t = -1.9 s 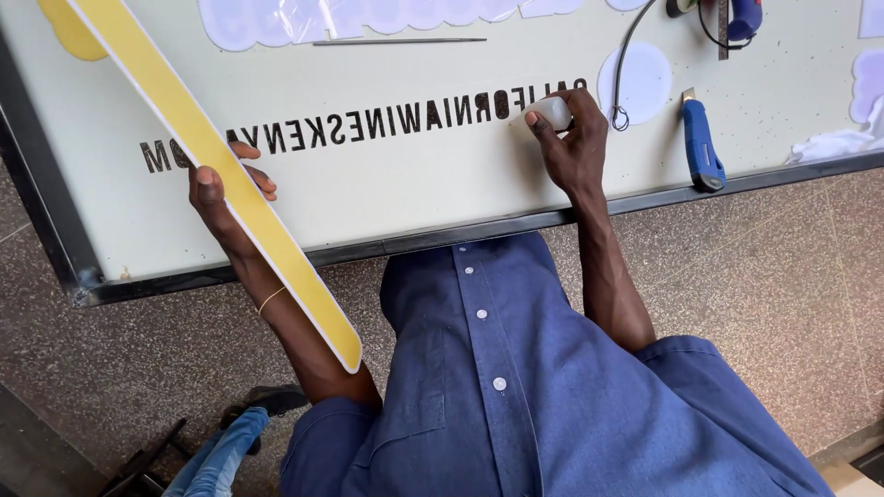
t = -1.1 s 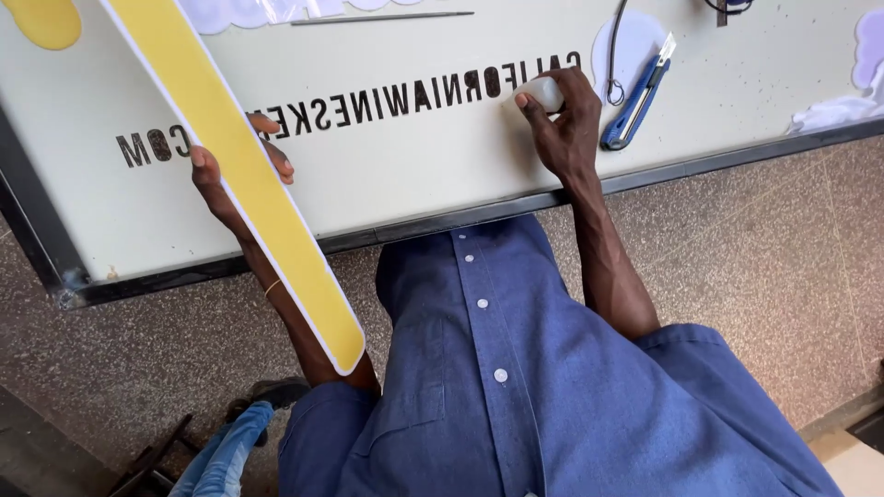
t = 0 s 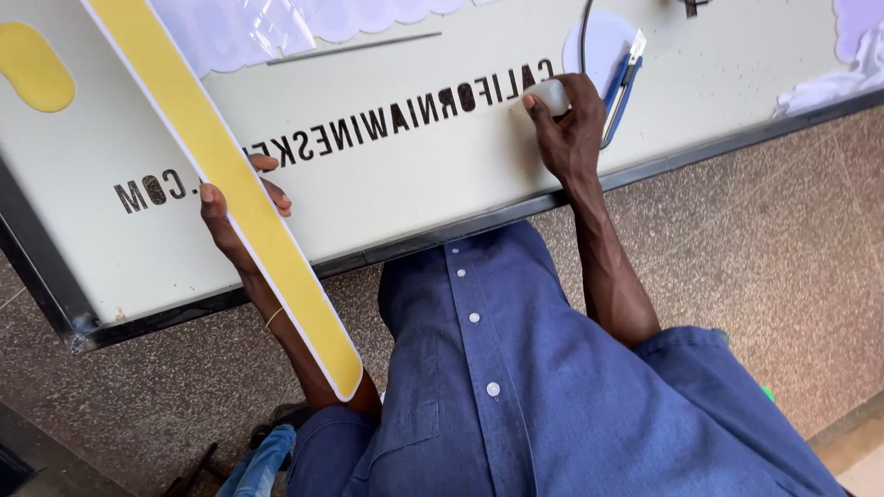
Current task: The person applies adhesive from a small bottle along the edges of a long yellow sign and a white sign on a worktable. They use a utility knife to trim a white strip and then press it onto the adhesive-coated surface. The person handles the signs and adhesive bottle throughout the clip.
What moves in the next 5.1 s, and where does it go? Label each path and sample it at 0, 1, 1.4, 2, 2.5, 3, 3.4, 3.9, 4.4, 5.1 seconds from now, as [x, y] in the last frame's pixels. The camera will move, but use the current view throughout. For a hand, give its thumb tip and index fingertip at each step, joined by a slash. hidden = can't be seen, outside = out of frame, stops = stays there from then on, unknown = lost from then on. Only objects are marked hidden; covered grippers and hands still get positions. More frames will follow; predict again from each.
long yellow sign with white border: [228, 173] [219, 148] [229, 146] [229, 148] [227, 156] [222, 160] [222, 161] [226, 166] stops
small translucent adhesive bottle: [548, 97] [576, 89] [590, 89] [597, 89] [601, 75] [598, 57] [581, 48] [570, 54] [553, 50] [509, 58]
left hand: [208, 191]/[261, 175] [214, 188]/[264, 175] [222, 186]/[268, 173] [223, 182]/[272, 172] [224, 188]/[271, 179] [217, 187]/[263, 176] [217, 189]/[272, 172] [218, 192]/[266, 177] [218, 191]/[265, 177] [215, 188]/[234, 159]
right hand: [527, 93]/[546, 86] [555, 81]/[577, 80] [571, 82]/[591, 80] [579, 79]/[596, 80] [581, 65]/[601, 67] [577, 47]/[600, 48] [559, 43]/[581, 44] [546, 50]/[567, 46] [529, 47]/[552, 42] [485, 57]/[506, 52]

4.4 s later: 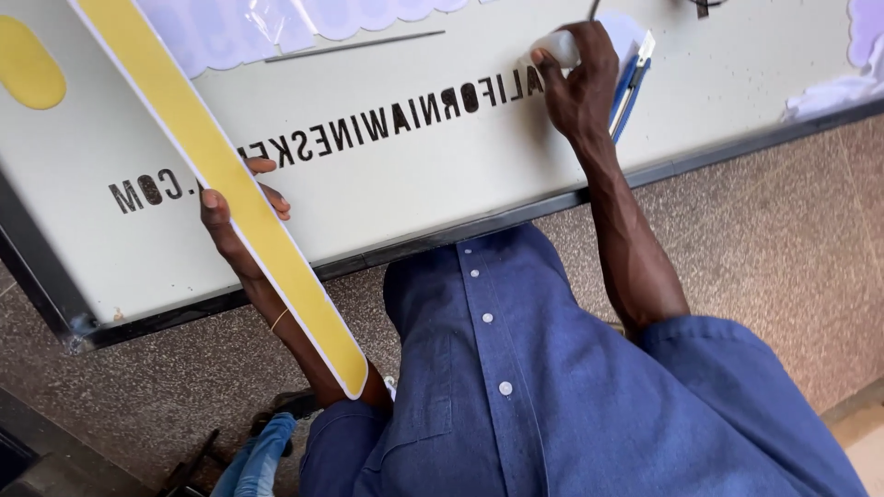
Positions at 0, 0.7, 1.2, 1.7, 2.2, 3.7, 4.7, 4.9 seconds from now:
long yellow sign with white border: [225, 173] [221, 174] [221, 175] [216, 189] [141, 246] [124, 282] outside outside
small translucent adhesive bottle: [558, 48] [513, 56] [483, 68] [431, 76] [370, 87] [256, 112] [199, 130] [225, 137]
left hand: [210, 195]/[259, 178] [207, 192]/[228, 159] [205, 193]/[243, 169] [197, 201]/[226, 161] [122, 264]/[134, 210] [74, 289]/[116, 239] outside outside
right hand: [533, 45]/[557, 39] [488, 55]/[510, 50] [458, 70]/[481, 62] [407, 81]/[427, 69] [352, 98]/[367, 80] [232, 131]/[253, 100] [175, 150]/[194, 125] [201, 144]/[223, 127]

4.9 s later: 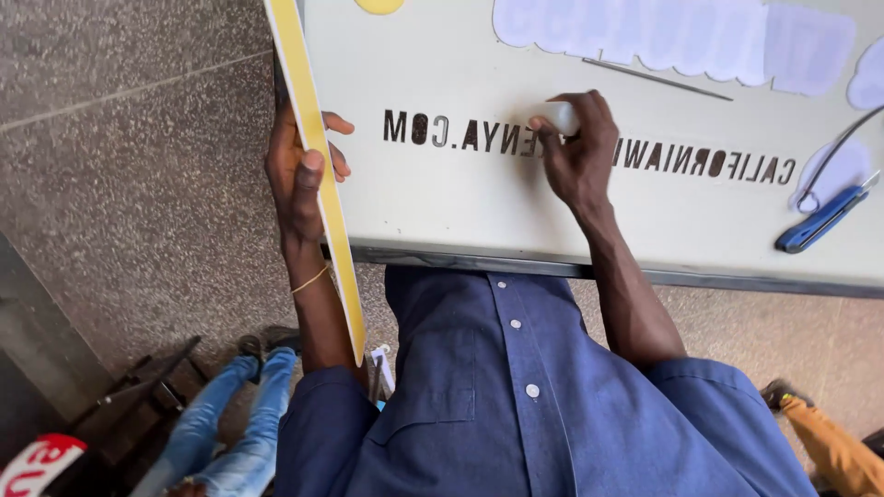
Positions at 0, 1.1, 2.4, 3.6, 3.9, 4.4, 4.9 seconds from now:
long yellow sign with white border: [315, 145] [295, 142] [301, 143] [291, 126] [296, 128] [300, 126] [302, 123]
small translucent adhesive bottle: [555, 116] [491, 124] [439, 100] [391, 123] [401, 136] [426, 142] [443, 150]
left hand: [312, 156]/[320, 98] [283, 142]/[308, 82] [297, 142]/[298, 71] [288, 139]/[289, 65] [294, 141]/[294, 66] [295, 144]/[299, 70] [293, 140]/[300, 70]
right hand: [532, 114]/[551, 105] [466, 120]/[488, 109] [415, 99]/[438, 88] [367, 128]/[387, 111] [377, 145]/[399, 123] [407, 145]/[421, 129] [425, 150]/[440, 135]

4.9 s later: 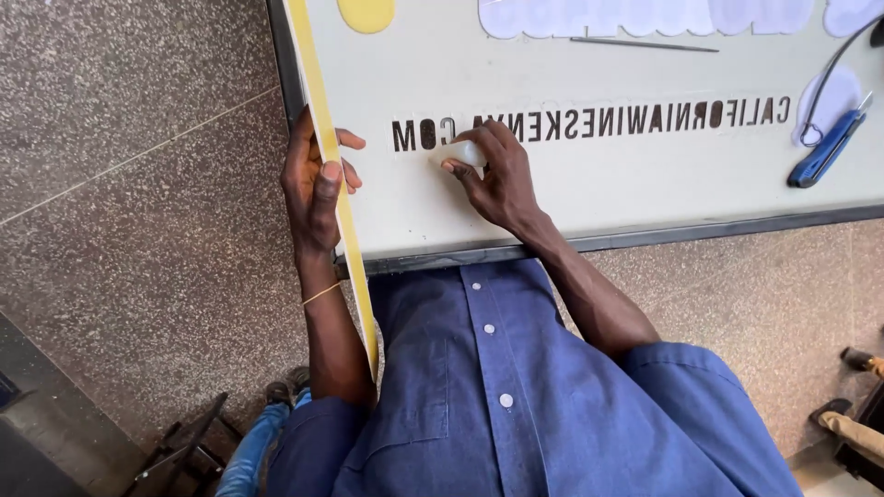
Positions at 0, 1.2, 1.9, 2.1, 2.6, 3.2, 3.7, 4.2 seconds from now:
long yellow sign with white border: [331, 152] [327, 142] [330, 143] [327, 134] [322, 134] [322, 131] [314, 81] [313, 66]
small translucent adhesive bottle: [461, 155] [511, 155] [522, 160] [531, 157] [558, 160] [568, 160] [599, 159] [621, 160]
left hand: [330, 168]/[319, 104] [330, 166]/[332, 115] [330, 168]/[331, 118] [332, 165]/[333, 116] [329, 165]/[331, 121] [327, 169]/[330, 121] [323, 160]/[332, 119] [308, 144]/[347, 120]
right hand: [444, 158]/[455, 141] [496, 154]/[508, 142] [503, 158]/[518, 147] [515, 155]/[531, 146] [540, 155]/[556, 147] [548, 155]/[569, 146] [582, 148]/[601, 144] [604, 151]/[622, 149]

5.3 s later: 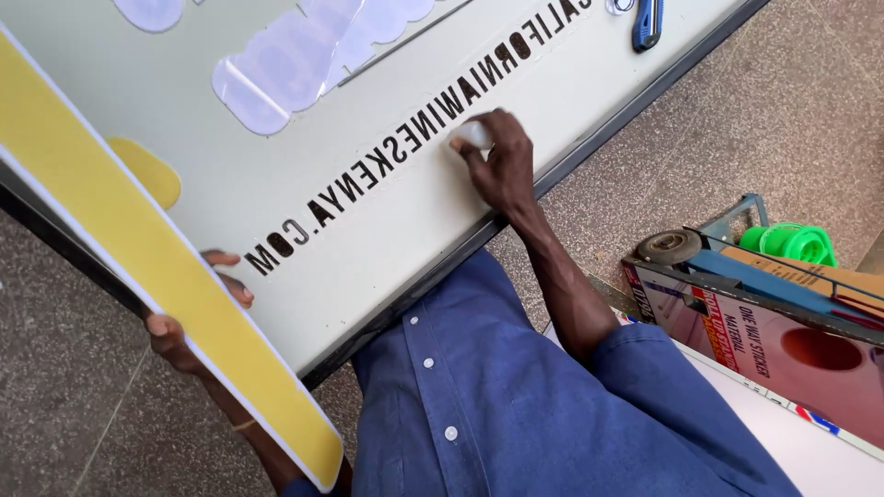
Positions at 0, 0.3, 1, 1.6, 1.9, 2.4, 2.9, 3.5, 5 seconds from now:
long yellow sign with white border: [163, 262] [184, 217] [217, 188] [227, 183] [221, 186] [204, 194] [223, 159] [409, 67] [386, 83]
small translucent adhesive bottle: [472, 135] [484, 120] [498, 113] [516, 98] [512, 106] [555, 73] [573, 54] [568, 63] [584, 36]
left hand: [161, 321]/[197, 264] [172, 268]/[244, 216] [207, 238]/[240, 198] [227, 234]/[252, 195] [210, 243]/[254, 208] [195, 252]/[259, 214] [216, 217]/[274, 188] [399, 92]/[417, 84] [368, 86]/[384, 61]
right hand: [452, 141]/[466, 125] [465, 120]/[481, 103] [474, 116]/[495, 98] [497, 102]/[511, 89] [491, 112]/[507, 99] [533, 72]/[553, 63] [552, 54]/[575, 45] [548, 64]/[566, 50] [563, 32]/[578, 20]

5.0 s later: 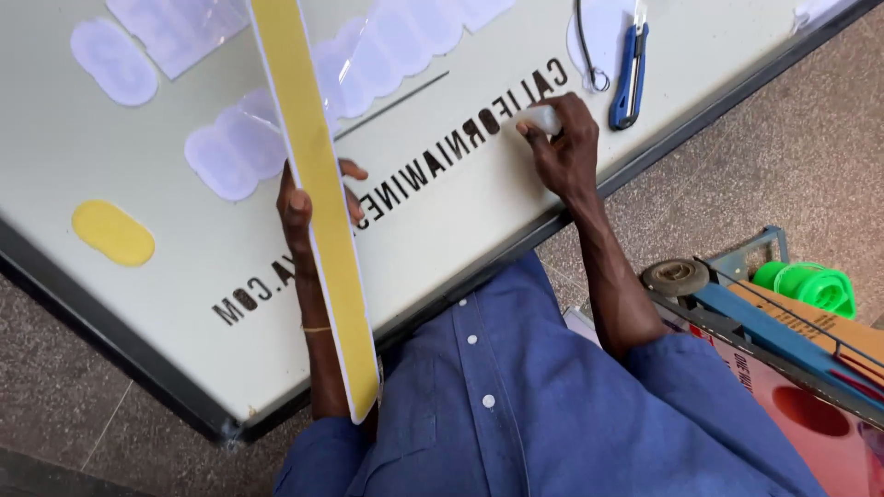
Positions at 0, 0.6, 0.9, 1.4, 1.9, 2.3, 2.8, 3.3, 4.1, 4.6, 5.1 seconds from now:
long yellow sign with white border: [318, 179] [306, 171] [315, 168] [318, 174] [319, 177] [318, 173] [325, 171] [329, 168] [337, 168] [333, 164] [344, 159]
small translucent adhesive bottle: [539, 120] [532, 103] [534, 102] [534, 102] [551, 108] [542, 92] [540, 91] [565, 91] [555, 85] [562, 72] [567, 65]
left hand: [291, 192]/[323, 151] [287, 193]/[324, 152] [297, 192]/[332, 158] [302, 195]/[335, 156] [305, 196]/[331, 147] [303, 195]/[335, 153] [312, 195]/[342, 155] [315, 193]/[345, 156] [328, 194]/[347, 142] [324, 197]/[342, 144] [334, 191]/[357, 147]
right hand: [517, 115]/[535, 103] [511, 102]/[529, 88] [513, 98]/[529, 86] [513, 98]/[530, 85] [533, 107]/[549, 93] [521, 89]/[539, 75] [519, 88]/[538, 74] [543, 86]/[563, 74] [535, 87]/[555, 77] [542, 71]/[563, 63] [545, 66]/[564, 55]

